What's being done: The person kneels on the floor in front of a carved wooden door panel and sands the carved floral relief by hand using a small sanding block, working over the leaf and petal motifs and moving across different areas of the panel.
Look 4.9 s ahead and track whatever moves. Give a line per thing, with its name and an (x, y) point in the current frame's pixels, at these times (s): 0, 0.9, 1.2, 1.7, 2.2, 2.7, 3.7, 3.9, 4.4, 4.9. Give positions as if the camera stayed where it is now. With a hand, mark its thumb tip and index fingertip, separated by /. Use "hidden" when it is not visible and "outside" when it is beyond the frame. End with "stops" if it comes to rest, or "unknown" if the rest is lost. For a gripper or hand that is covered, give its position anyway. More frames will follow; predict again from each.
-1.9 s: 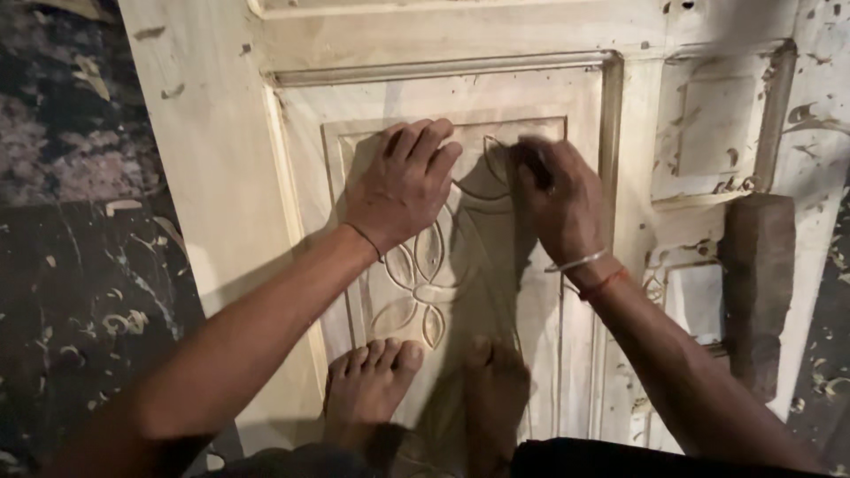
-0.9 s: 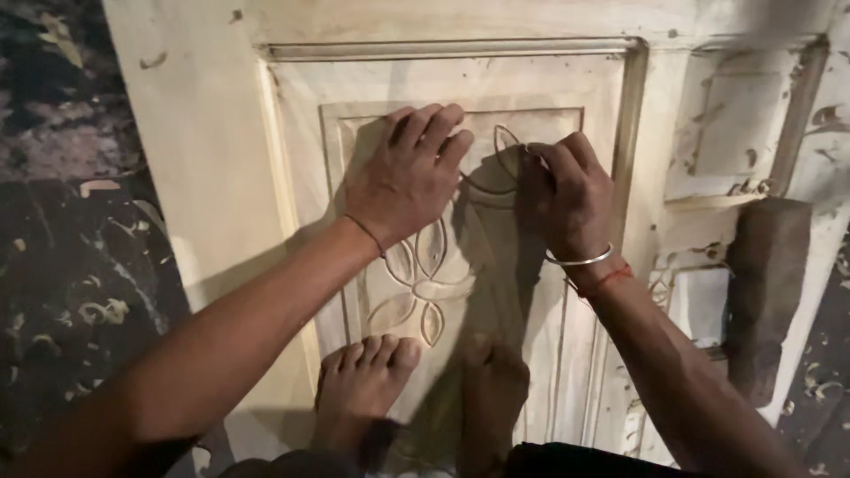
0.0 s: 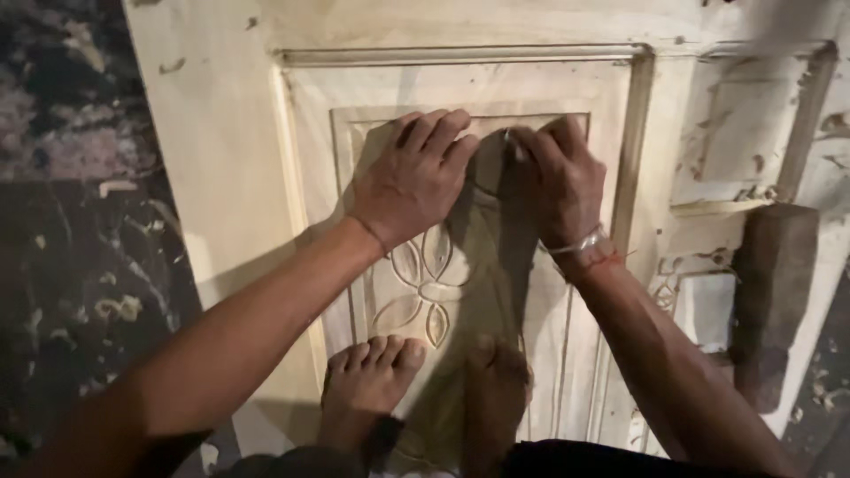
small folded piece of sandpaper: (518, 147) (493, 142) (487, 140) (486, 138) (495, 149) (474, 136) (498, 146) (500, 154) (503, 180) (526, 156)
left hand: (462, 164)/(473, 135) (443, 155)/(446, 130) (441, 150)/(444, 127) (437, 150)/(446, 124) (444, 154)/(448, 129) (435, 155)/(450, 125) (445, 158)/(450, 129) stops
right hand: (519, 152)/(518, 137) (498, 150)/(493, 132) (486, 147)/(481, 127) (491, 154)/(487, 128) (491, 144)/(491, 127) (484, 143)/(471, 120) (497, 150)/(494, 131) (502, 161)/(502, 146) (496, 162)/(496, 151) (511, 161)/(521, 156)

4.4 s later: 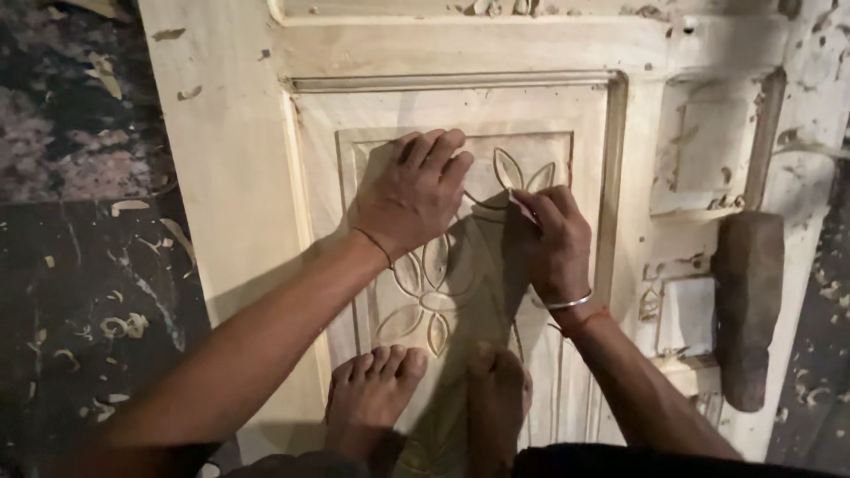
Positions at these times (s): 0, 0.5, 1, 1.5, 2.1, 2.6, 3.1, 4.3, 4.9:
small folded piece of sandpaper: (522, 207) (543, 183) (531, 197) (519, 199) (513, 191) (496, 181) (555, 175) (544, 202) (524, 203)
right hand: (514, 190)/(513, 179) (528, 188)/(538, 183) (525, 192)/(531, 196) (514, 194)/(518, 189) (499, 195)/(507, 172) (504, 186)/(504, 162) (536, 169)/(532, 182) (521, 200)/(544, 196) (511, 198)/(517, 193)

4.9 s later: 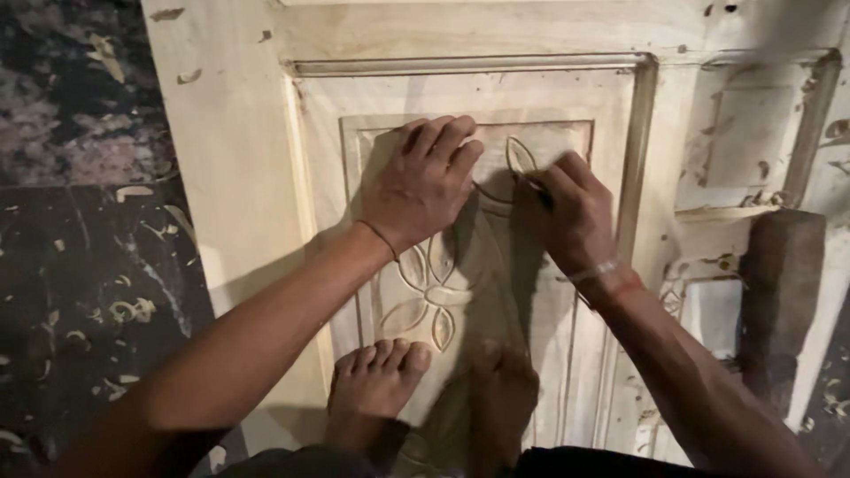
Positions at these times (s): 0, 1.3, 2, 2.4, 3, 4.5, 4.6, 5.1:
small folded piece of sandpaper: (537, 191) (521, 162) (532, 174) (527, 162) (528, 154) (535, 182) (526, 174) (533, 186)
right hand: (523, 185)/(530, 180) (516, 158)/(529, 167) (517, 148)/(531, 159) (516, 150)/(532, 165) (520, 152)/(529, 156) (521, 182)/(528, 176) (522, 177)/(525, 172) (528, 188)/(529, 178)

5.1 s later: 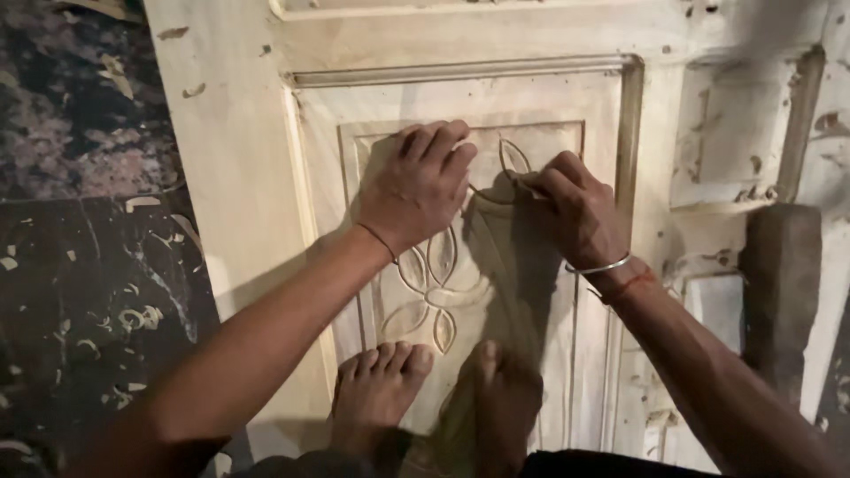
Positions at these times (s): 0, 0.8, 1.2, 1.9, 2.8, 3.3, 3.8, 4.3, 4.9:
small folded piece of sandpaper: (529, 187) (520, 179) (524, 190) (517, 164) (568, 195) (531, 218) (525, 193) (529, 214) (562, 198)
right hand: (523, 189)/(524, 180) (519, 184)/(515, 174) (514, 184)/(519, 179) (511, 162)/(524, 168) (561, 185)/(570, 188) (525, 219)/(525, 202) (522, 202)/(526, 187) (514, 206)/(521, 195) (539, 187)/(539, 180)

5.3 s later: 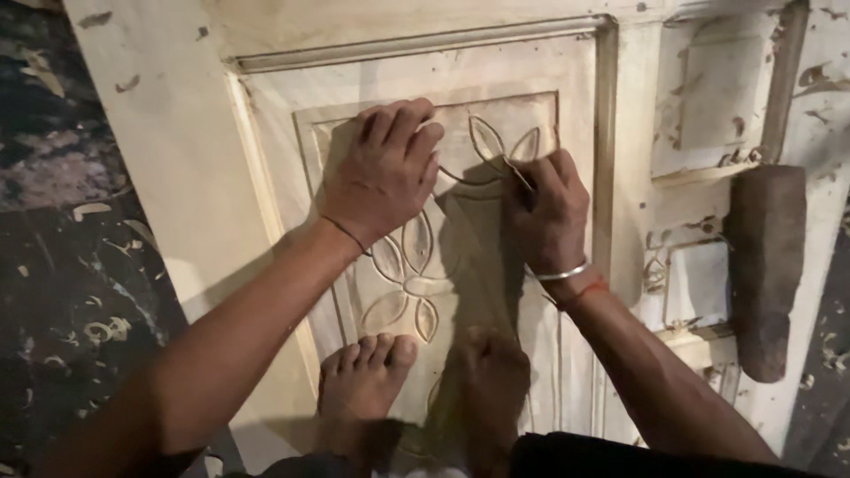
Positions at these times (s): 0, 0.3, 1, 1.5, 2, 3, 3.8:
small folded piece of sandpaper: (522, 179) (518, 176) (527, 175) (578, 166) (413, 234) (465, 163) (475, 152)
left hand: (435, 161)/(437, 131) (440, 160)/(438, 131) (435, 156)/(437, 127) (431, 152)/(431, 121) (460, 274)/(419, 211) (480, 162)/(470, 171) (489, 150)/(480, 148)
right hand: (508, 163)/(515, 165) (508, 158)/(519, 164) (511, 160)/(525, 168) (563, 166)/(556, 169) (413, 276)/(441, 214) (592, 207)/(593, 183) (589, 208)/(589, 187)

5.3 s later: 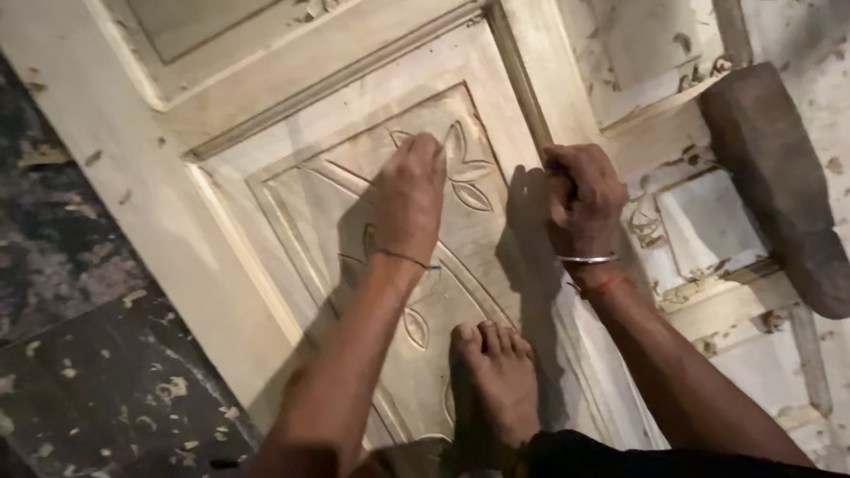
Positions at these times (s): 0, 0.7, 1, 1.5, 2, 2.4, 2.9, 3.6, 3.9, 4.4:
small folded piece of sandpaper: (433, 157) (435, 166) (437, 159) (443, 139) (448, 134) (440, 132) (439, 138) (447, 127) (447, 128) (445, 140)
left hand: (444, 148)/(437, 150) (446, 158)/(436, 156) (448, 152)/(438, 151) (454, 141)/(439, 144) (450, 139)/(444, 139) (451, 141)/(437, 139) (446, 144)/(437, 139) (456, 133)/(441, 123) (456, 134)/(441, 129) (446, 138)/(445, 140)

